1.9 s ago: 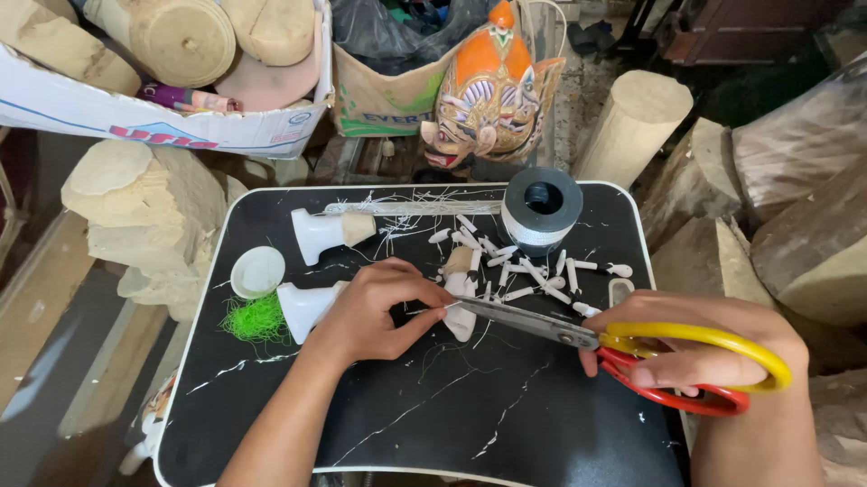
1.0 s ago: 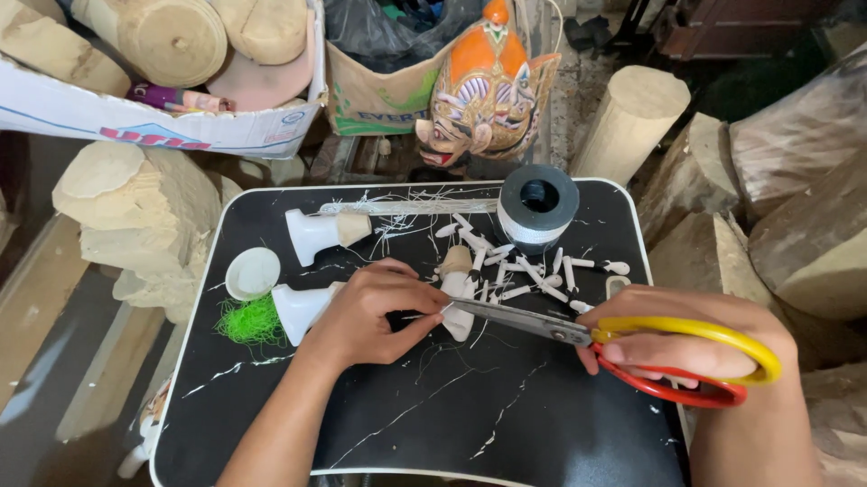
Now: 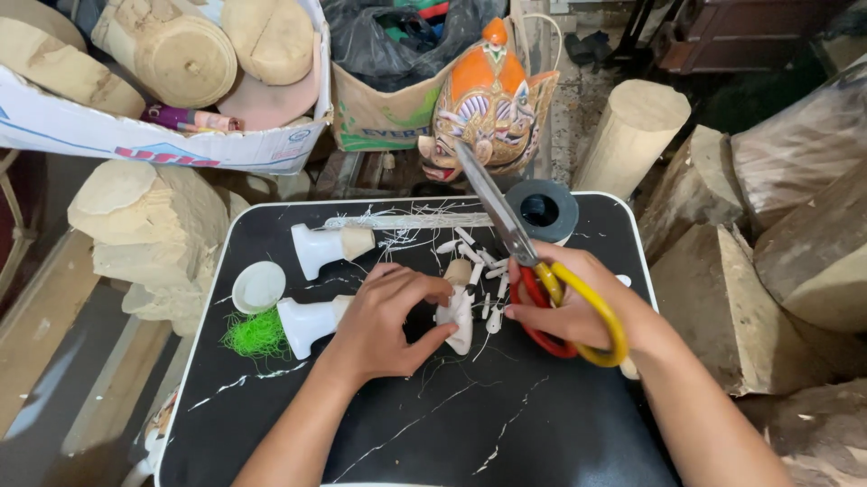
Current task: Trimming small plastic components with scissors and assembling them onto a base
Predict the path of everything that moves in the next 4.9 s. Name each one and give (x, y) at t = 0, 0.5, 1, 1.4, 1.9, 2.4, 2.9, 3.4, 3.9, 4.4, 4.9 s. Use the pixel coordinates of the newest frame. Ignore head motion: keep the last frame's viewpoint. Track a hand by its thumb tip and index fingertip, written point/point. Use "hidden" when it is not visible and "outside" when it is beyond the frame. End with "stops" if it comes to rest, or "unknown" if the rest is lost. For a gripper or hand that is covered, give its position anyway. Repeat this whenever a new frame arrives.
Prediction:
scissors with red and yellow handles: (534, 265) (522, 265) (505, 274) (503, 275) (499, 278) (509, 274) (507, 279) (516, 275) stops
left hand: (457, 326)/(453, 297) (414, 307)/(427, 291) (463, 318)/(457, 322) (462, 313)/(456, 320) (461, 311)/(456, 322) (467, 312)/(459, 320) (460, 312)/(455, 321) (467, 312)/(461, 318) (459, 308)/(455, 311) (475, 340)/(445, 308) (473, 308)/(466, 299)
right hand: (510, 312)/(504, 283) (492, 311)/(490, 275) (486, 318)/(483, 279) (486, 315)/(481, 278) (484, 312)/(477, 277) (489, 313)/(489, 290) (489, 310)/(486, 288) (491, 305)/(493, 289) (483, 302)/(490, 288) (483, 299)/(483, 279) (489, 296)/(485, 276)

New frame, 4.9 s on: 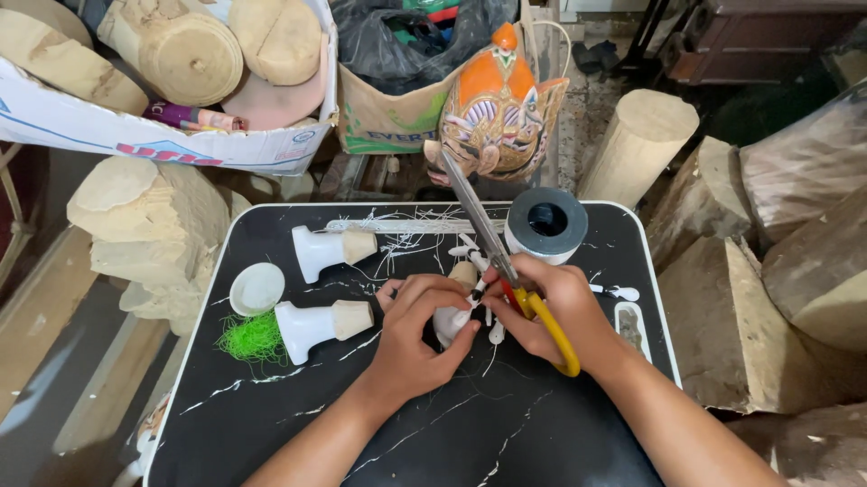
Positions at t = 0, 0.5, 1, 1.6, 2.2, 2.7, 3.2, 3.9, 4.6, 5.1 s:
scissors with red and yellow handles: (515, 283) (527, 278) (565, 333) (591, 372) (580, 365) (569, 361) (568, 359) (543, 298) (528, 327) (535, 273)
white puppet torso with neck hole: (455, 308) (450, 306) (437, 296) (433, 297) (437, 294) (436, 293) (437, 292) (437, 297) (435, 294) (417, 285)
left hand: (476, 318)/(469, 309) (459, 309)/(463, 310) (437, 293)/(437, 293) (433, 295)/(431, 297) (441, 293)/(439, 293) (441, 295)/(438, 295) (440, 295)/(438, 294) (443, 300)/(434, 282) (447, 293)/(420, 275) (428, 282)/(375, 258)
right hand: (492, 306)/(489, 285) (490, 299)/(490, 276) (549, 377)/(541, 326) (601, 432)/(574, 346) (579, 424)/(559, 355) (554, 409)/(557, 379) (558, 403)/(549, 367) (534, 327)/(544, 322) (511, 365)/(541, 332) (530, 305)/(539, 264)

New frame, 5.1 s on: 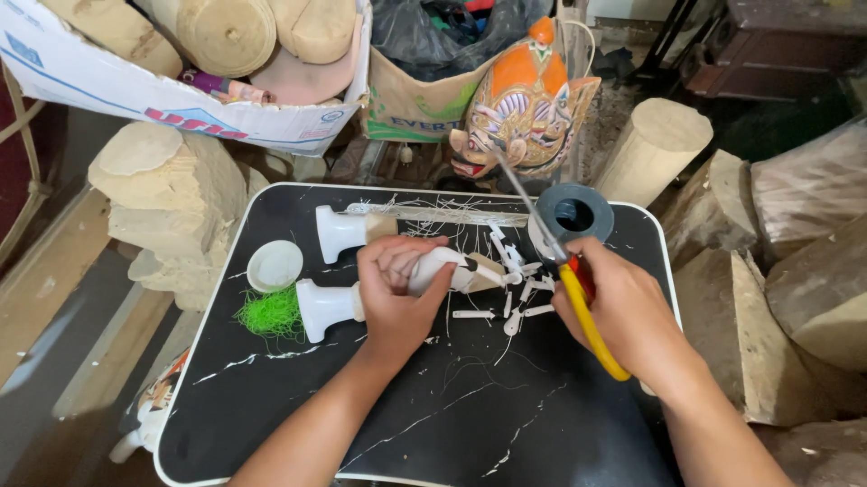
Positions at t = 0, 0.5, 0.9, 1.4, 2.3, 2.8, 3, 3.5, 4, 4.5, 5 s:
scissors with red and yellow handles: (565, 266) (550, 269) (549, 337) (533, 401) (520, 394) stops
white puppet torso with neck hole: (447, 271) (444, 262) (434, 251) (439, 250) (449, 236) (455, 237) (451, 235) (451, 238) (445, 239) (435, 248) (441, 248)
left hand: (458, 268)/(407, 240) (449, 272)/(417, 256) (438, 258)/(409, 249) (442, 260)/(417, 250) (430, 255)/(425, 257) (424, 251)/(424, 280) (422, 246)/(425, 272) (410, 245)/(420, 240) (428, 245)/(411, 245) (428, 253)/(419, 235) (433, 259)/(437, 233)
right hand: (556, 298)/(567, 259) (546, 303)/(548, 255) (547, 373)/(534, 325) (561, 423)/(530, 386) (551, 414)/(511, 368) (547, 419)/(517, 361) (548, 418)/(526, 365) (549, 413)/(532, 372) (523, 401)/(534, 369) (522, 348)/(525, 326) (510, 315)/(508, 298)

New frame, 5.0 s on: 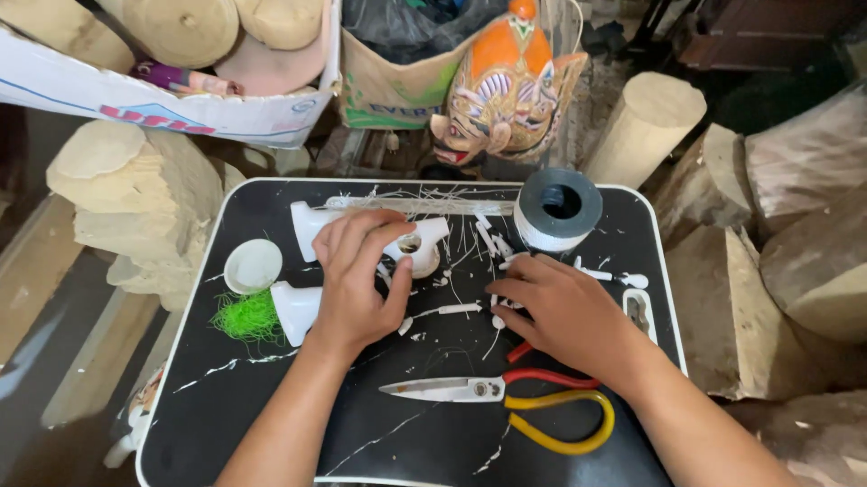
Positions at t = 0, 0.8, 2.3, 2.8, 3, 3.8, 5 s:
white jointed puppet arm on string: (500, 318) (500, 318) (491, 304) (508, 283) (504, 282) (522, 274) (527, 277)
small white forearm piece: (461, 308) (478, 271) (440, 295) (442, 299) (445, 303) (453, 312) (472, 322)
left hand: (411, 256)/(414, 228) (460, 284)/(446, 248) (447, 290)/(452, 287) (451, 297)/(458, 294) (455, 300)/(459, 298) (462, 309)/(466, 305) (486, 320)/(496, 306)
right hand: (496, 309)/(494, 291) (501, 279)/(491, 262) (491, 310)/(480, 289) (507, 289)/(498, 251) (502, 284)/(494, 245) (526, 257)/(528, 226) (545, 270)/(572, 229)

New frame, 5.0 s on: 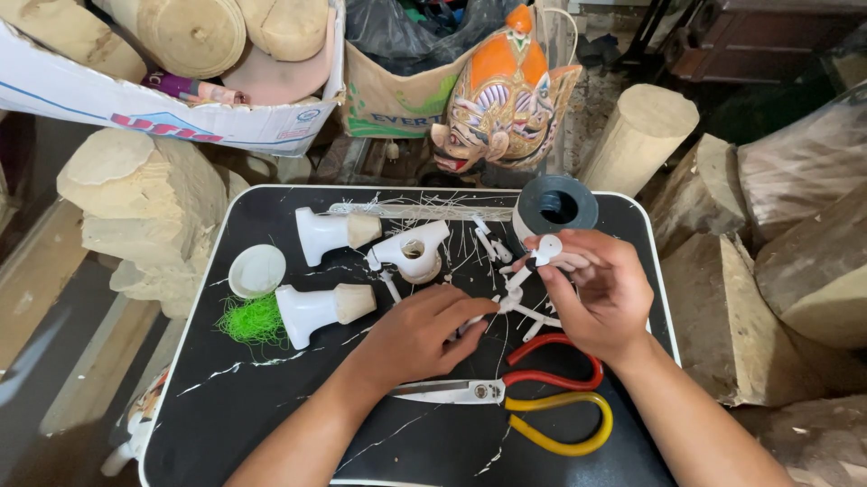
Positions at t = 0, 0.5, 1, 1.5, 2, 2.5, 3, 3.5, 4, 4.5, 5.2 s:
white jointed puppet arm on string: (522, 276) (516, 278) (499, 291) (490, 295) (477, 306) (472, 300) (474, 308) (469, 310) (468, 307) (461, 309) (455, 304)
small white forearm piece: (470, 323) (473, 314) (468, 360) stops
left hand: (484, 321)/(494, 308) (486, 314)/(494, 301) (493, 326)/(484, 283) (476, 304)/(470, 267) (484, 314)/(477, 281) (479, 298)/(481, 283) (485, 314)/(484, 302) (481, 312)/(482, 302) (483, 319)/(479, 288) (479, 313)/(473, 294) (474, 308)/(468, 294)
right hand: (540, 273)/(566, 232) (538, 274)/(560, 226) (526, 282)/(527, 243) (501, 299)/(489, 277) (484, 308)/(475, 296) (492, 299)/(486, 288) (492, 306)/(487, 308) (488, 306)/(488, 308) (492, 309)/(494, 287) (493, 307)/(492, 299) (548, 414)/(511, 364)

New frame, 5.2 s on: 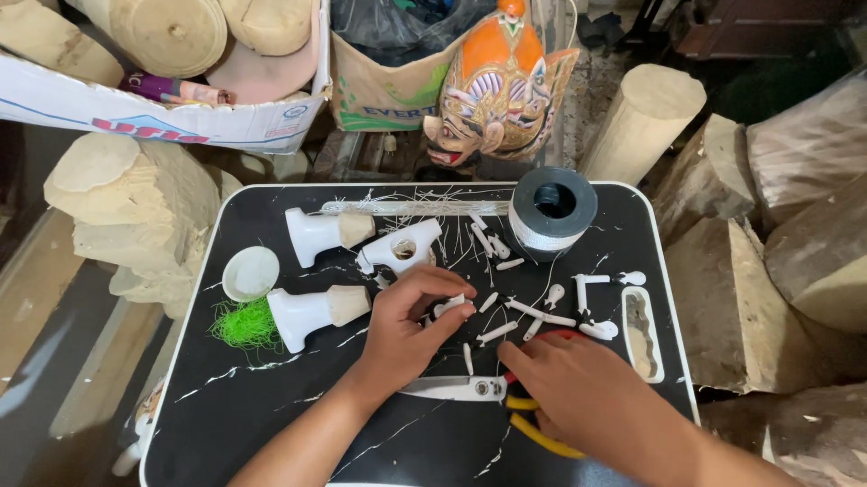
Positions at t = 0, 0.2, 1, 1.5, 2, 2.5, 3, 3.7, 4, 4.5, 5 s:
scissors with red and yellow handles: (509, 391) (512, 390) (563, 372) (588, 343) (590, 348) (589, 344) (589, 345) (582, 345) (586, 344) (585, 340) (599, 322)
white jointed puppet arm on string: (450, 304) (448, 302) (453, 293) (431, 289) (417, 277) (426, 281) (432, 289) (444, 297) (448, 297) (451, 305) (426, 289)
left hand: (470, 308)/(464, 294) (468, 309)/(464, 293) (464, 297)/(468, 292) (439, 298)/(431, 284) (418, 287)/(412, 270) (434, 292)/(415, 269) (443, 297)/(415, 288) (456, 305)/(426, 270) (459, 303)/(424, 253) (465, 310)/(431, 256) (431, 295)/(396, 257)
right hand: (551, 412)/(512, 361) (551, 414)/(506, 368) (617, 404)/(544, 394) (665, 365)/(543, 364) (668, 369)/(562, 372) (656, 357)/(560, 361) (655, 364)/(566, 360) (638, 373)/(563, 364) (611, 360)/(578, 372) (583, 350)/(599, 369) (587, 349)/(571, 341)

